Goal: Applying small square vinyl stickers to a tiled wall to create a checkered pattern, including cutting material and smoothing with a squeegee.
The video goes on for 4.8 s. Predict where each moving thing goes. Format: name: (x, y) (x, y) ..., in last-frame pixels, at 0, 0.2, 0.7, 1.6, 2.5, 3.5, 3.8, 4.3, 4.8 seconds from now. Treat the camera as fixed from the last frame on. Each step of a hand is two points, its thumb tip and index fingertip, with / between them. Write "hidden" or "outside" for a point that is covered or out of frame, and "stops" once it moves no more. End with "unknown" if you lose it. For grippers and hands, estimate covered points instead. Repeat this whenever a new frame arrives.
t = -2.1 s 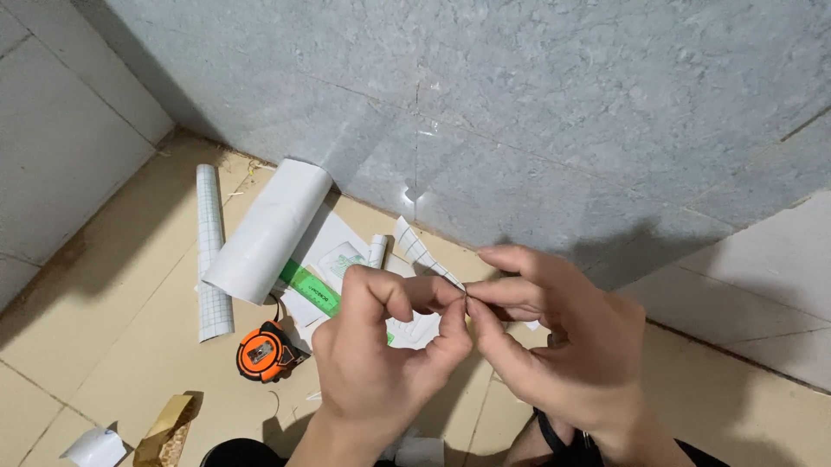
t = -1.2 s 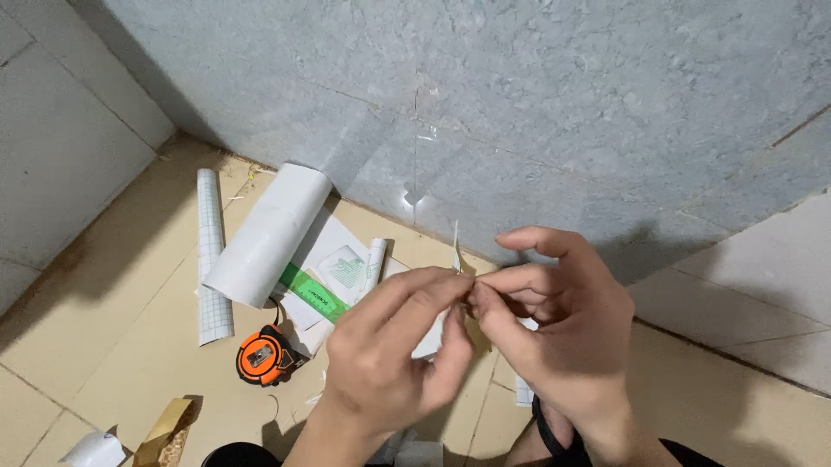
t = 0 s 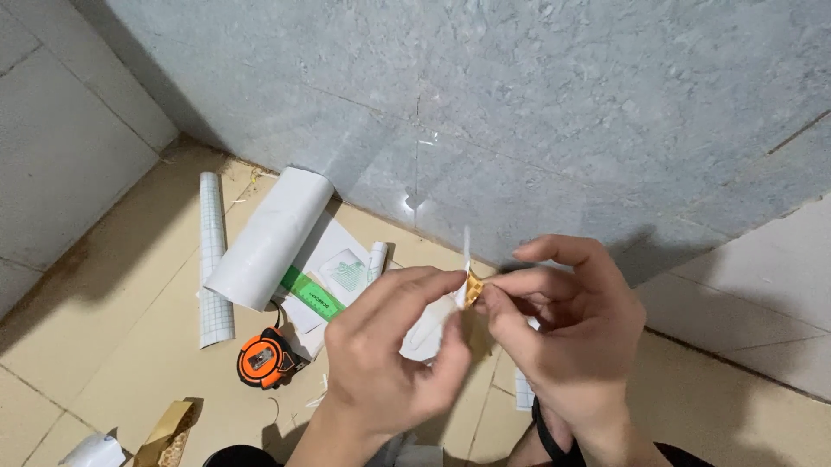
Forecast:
gold vinyl sticker square with grid backing: (469, 279) (482, 280) (479, 301) (491, 332) (539, 302) hidden hidden hidden hidden
left hand: (455, 323)/(457, 274) (471, 333)/(463, 278) (444, 297)/(455, 266) (443, 301)/(443, 295) (485, 270)/(424, 237) unknown
right hand: (494, 301)/(526, 258) (492, 306)/(524, 261) (490, 304)/(517, 240) (475, 315)/(483, 286) (542, 267)/(546, 259) unknown

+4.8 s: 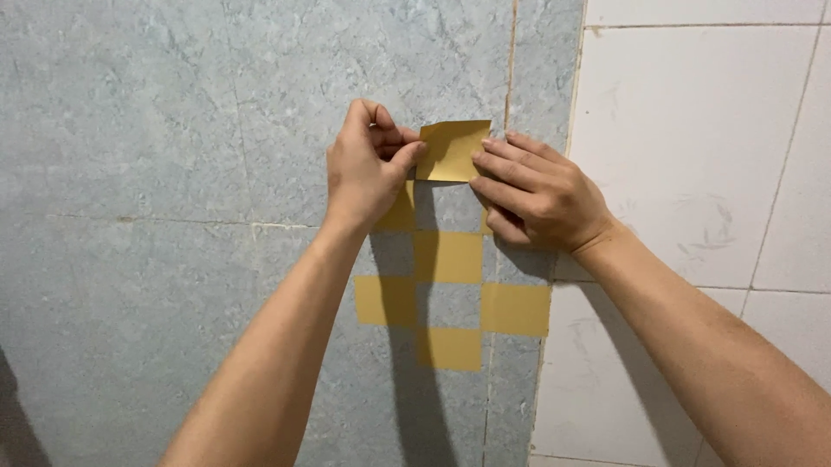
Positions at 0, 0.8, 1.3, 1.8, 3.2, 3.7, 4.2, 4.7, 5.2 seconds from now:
left hand: (417, 149)/(391, 127) (425, 163)/(411, 136) (421, 165)/(424, 123) (407, 153)/(416, 111) (418, 187)/(442, 149) (449, 204)/(443, 135) (444, 215)/(433, 143) (448, 216)/(441, 140) (461, 208)/(457, 127)
right hand: (485, 195)/(471, 181) (483, 192)/(472, 178) (468, 197)/(462, 164) (459, 205)/(440, 163) (470, 182)/(470, 169) (470, 176)/(476, 171) (469, 177)/(478, 161) (465, 186)/(477, 152) (465, 185)/(479, 153)

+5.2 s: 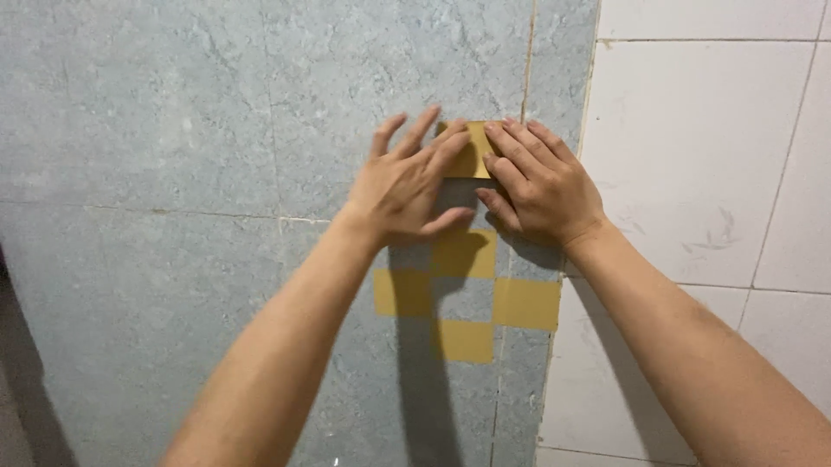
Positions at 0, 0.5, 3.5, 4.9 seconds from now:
left hand: (469, 210)/(466, 130) (469, 196)/(455, 124) outside outside
right hand: (474, 187)/(488, 155) (471, 188)/(479, 151) outside outside

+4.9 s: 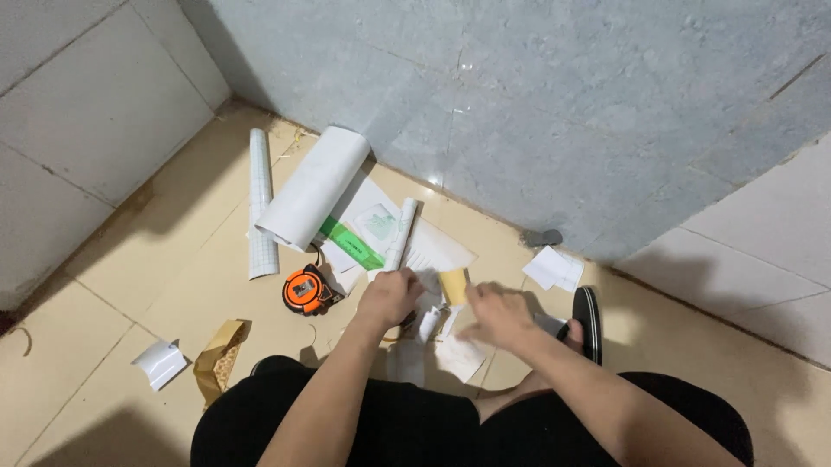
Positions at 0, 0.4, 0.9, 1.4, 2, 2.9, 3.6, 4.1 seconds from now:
white slotted plastic squeegee: (435, 259) (419, 241) (456, 194) (510, 173) hidden hidden hidden hidden
left hand: (418, 290)/(412, 286) (413, 254)/(393, 259) (430, 249)/(432, 246) (497, 244)/(500, 226) unknown
right hand: (463, 337)/(470, 293) (433, 255)/(457, 238) (479, 208)/(477, 199) (549, 217)/(547, 187) unknown

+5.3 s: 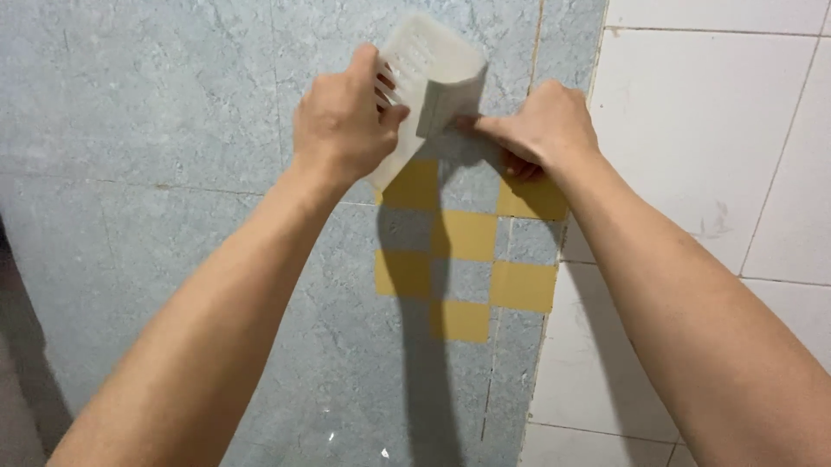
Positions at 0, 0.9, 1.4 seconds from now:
gold vinyl sticker square with grid backing: (448, 104) (448, 111) (458, 122)
right hand: (468, 122)/(516, 146) (482, 132)/(517, 145) (470, 190)/(498, 138)

